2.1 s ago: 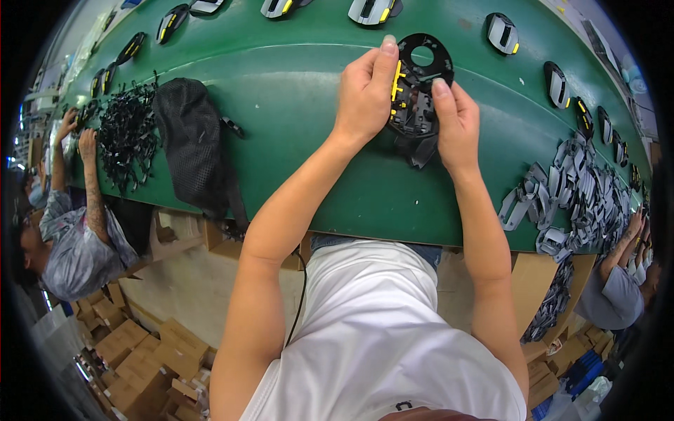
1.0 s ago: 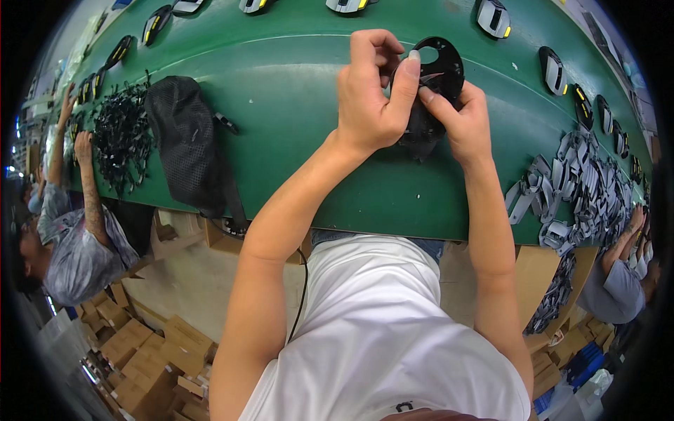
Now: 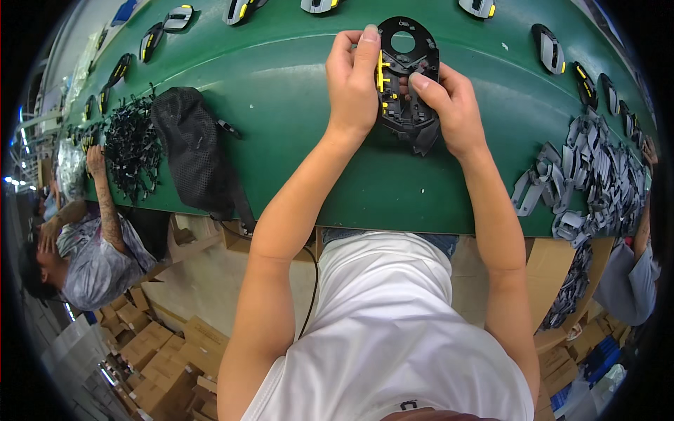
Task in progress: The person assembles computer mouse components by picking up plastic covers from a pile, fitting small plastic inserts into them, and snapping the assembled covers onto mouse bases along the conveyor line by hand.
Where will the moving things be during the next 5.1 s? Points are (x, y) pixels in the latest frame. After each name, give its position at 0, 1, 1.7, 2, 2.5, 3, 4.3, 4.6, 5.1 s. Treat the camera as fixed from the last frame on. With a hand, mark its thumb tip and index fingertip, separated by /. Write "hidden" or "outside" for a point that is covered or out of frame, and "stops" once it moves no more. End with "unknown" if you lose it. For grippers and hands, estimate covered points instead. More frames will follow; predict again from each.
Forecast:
black mouse base with yellow buttons: (406, 76) (406, 57) outside stops
gray plastic mouse cover: (423, 141) (423, 141) (423, 141) (414, 131) (435, 85) (419, 66) (426, 113) (424, 104) (428, 104)
left hand: (372, 29)/(376, 40) (380, 32)/(400, 51) (312, 15)/(378, 5) (397, 47)/(408, 48) (425, 76)/(417, 54) (427, 61)/(434, 66) (412, 55)/(419, 96) (419, 65)/(424, 98) (428, 69)/(427, 91)
right hand: (416, 76)/(404, 76) (447, 71)/(433, 54) (450, 67)/(440, 50) (420, 114)/(421, 80) (440, 79)/(443, 55) (453, 53)/(444, 45) (456, 66)/(444, 96) (452, 68)/(435, 91) (449, 67)/(438, 93)

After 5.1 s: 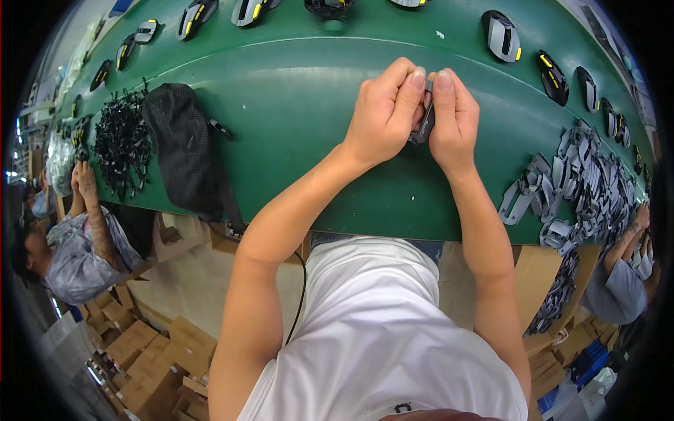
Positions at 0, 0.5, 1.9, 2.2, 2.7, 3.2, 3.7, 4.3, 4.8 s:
left hand: (423, 76)/(420, 98) (427, 81)/(424, 98) (421, 82)/(420, 91) (417, 80)/(416, 94) (416, 80)/(417, 97) (416, 79)/(416, 98) (421, 76)/(421, 95) (428, 84)/(425, 94) (432, 87)/(428, 96)
right hand: (444, 75)/(431, 101) (445, 78)/(434, 98) (449, 74)/(434, 97) (445, 75)/(429, 97) (441, 75)/(431, 103) (440, 76)/(429, 102) (435, 76)/(431, 97) (457, 78)/(438, 101) (454, 77)/(440, 104)

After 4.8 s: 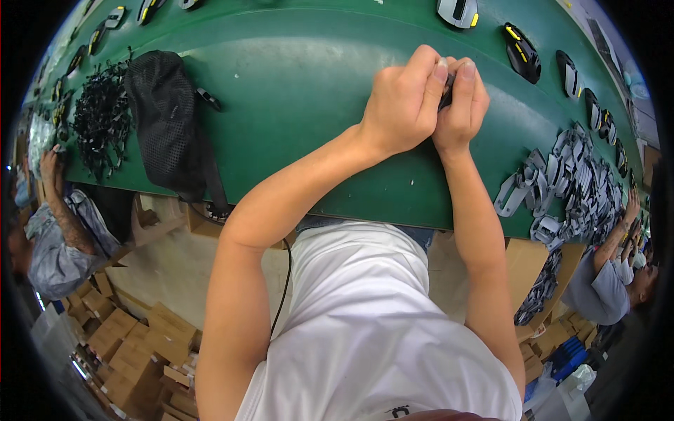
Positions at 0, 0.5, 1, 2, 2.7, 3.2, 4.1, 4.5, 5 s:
gray plastic mouse cover: (447, 91) (445, 91) (444, 92) (456, 32) (427, 30) (484, 27) (426, 33) (425, 41) (433, 47)
black mouse base with yellow buttons: (521, 53) (521, 53) (521, 53) (521, 53) (507, 16) (445, 39) (414, 50) (415, 54) (424, 47)
left hand: (447, 69)/(440, 77) (446, 73)/(439, 78) (441, 68)/(436, 77) (449, 30)/(445, 8) (471, 12)/outside (403, 53)/outside (408, 12)/(422, 16) (424, 32)/(426, 24) (432, 43)/(424, 32)
right hand: (470, 62)/(450, 87) (471, 64)/(447, 81) (470, 65)/(445, 86) (456, 40)/(459, 39) (434, 36)/(440, 33) (500, 43)/(492, 35) (445, 45)/(448, 29) (438, 50)/(439, 34) (445, 54)/(447, 43)

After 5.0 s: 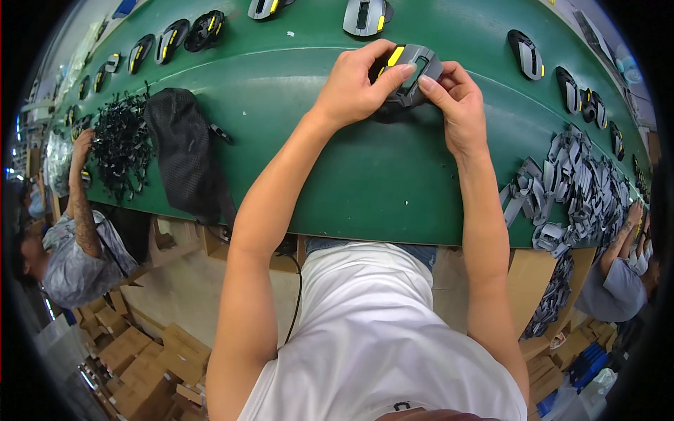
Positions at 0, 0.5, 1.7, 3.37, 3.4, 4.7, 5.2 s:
gray plastic mouse cover: (414, 74) (422, 62) (399, 98) outside (430, 0) (355, 5) (355, 5)
black mouse base with yellow buttons: (400, 77) (428, 57) (405, 72) outside (427, 0) (363, 7) (363, 7)
gray plastic mouse cover: hidden hidden hidden hidden hidden (464, 108) (412, 98)
left hand: (411, 71)/(405, 61) (365, 25)/(390, 28) (383, 39)/(397, 60) (408, 28)/(401, 8) (405, 28)/(399, 7) (450, 97)/(450, 77) (421, 77)/(410, 81)
right hand: (424, 79)/(427, 67) (429, 82)/(439, 63) (417, 77)/(414, 80) (385, 88)/(385, 85) (383, 88)/(383, 84) (458, 126)/(467, 99) (424, 86)/(423, 96)

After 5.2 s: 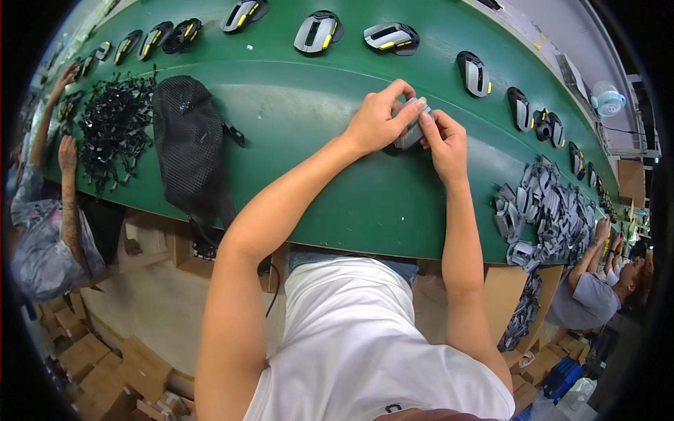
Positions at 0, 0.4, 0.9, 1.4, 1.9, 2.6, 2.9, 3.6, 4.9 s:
gray plastic mouse cover: (411, 124) (413, 143) (413, 153) (418, 143) (415, 146) (416, 147) (413, 147) (423, 149) (422, 146)
left hand: (424, 106)/(411, 108) (426, 112)/(419, 128) (425, 112)/(417, 135) (423, 116)/(420, 128) (421, 120)/(418, 130) (418, 121)/(415, 133) (419, 119)/(415, 133) (425, 122)/(423, 131) (427, 118)/(421, 131)
right hand: (422, 115)/(419, 123) (428, 122)/(419, 132) (441, 124)/(421, 138) (443, 119)/(427, 134) (435, 120)/(421, 138) (439, 124)/(422, 140) (434, 122)/(422, 139) (446, 125)/(430, 141) (436, 131)/(425, 145)

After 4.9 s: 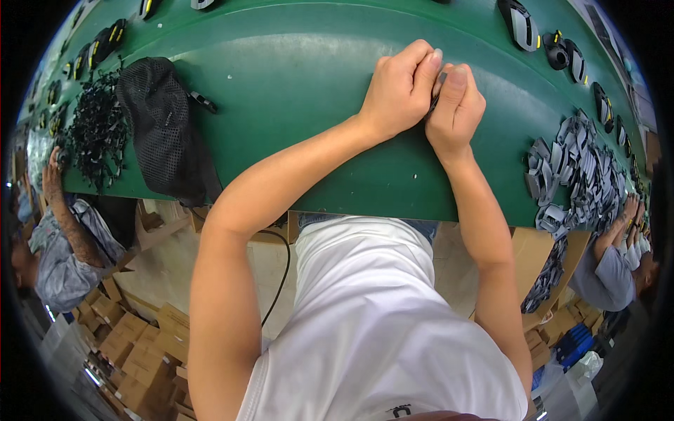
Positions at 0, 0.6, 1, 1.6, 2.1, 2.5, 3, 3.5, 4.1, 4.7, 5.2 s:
gray plastic mouse cover: (436, 91) (442, 96) (439, 89) (381, 47) (416, 42) (423, 39) (430, 35) (500, 52) (460, 44) (458, 43) (465, 53)
black mouse base with yellow buttons: (555, 51) (555, 51) (555, 51) (555, 51) (555, 51) (534, 30) outside (416, 30) (436, 44) (437, 44) (443, 48)
left hand: (440, 56)/(434, 72) (445, 70)/(439, 77) (441, 65)/(436, 73) (361, 18)/(370, 26) (532, 16)/(531, 7) (529, 48)/(513, 7) (487, 4)/outside (416, 20)/(420, 16) (436, 28)/(431, 27) (449, 41)/(442, 31) (458, 50)/(435, 41)
right hand: (452, 73)/(440, 89) (468, 71)/(448, 90) (465, 64)/(440, 80) (388, 74)/(398, 54) (407, 51)/(421, 58) (415, 54)/(430, 36) (427, 36)/(437, 32) (521, 65)/(520, 52) (485, 53)/(482, 47) (468, 51)/(466, 45) (455, 61)/(478, 29)

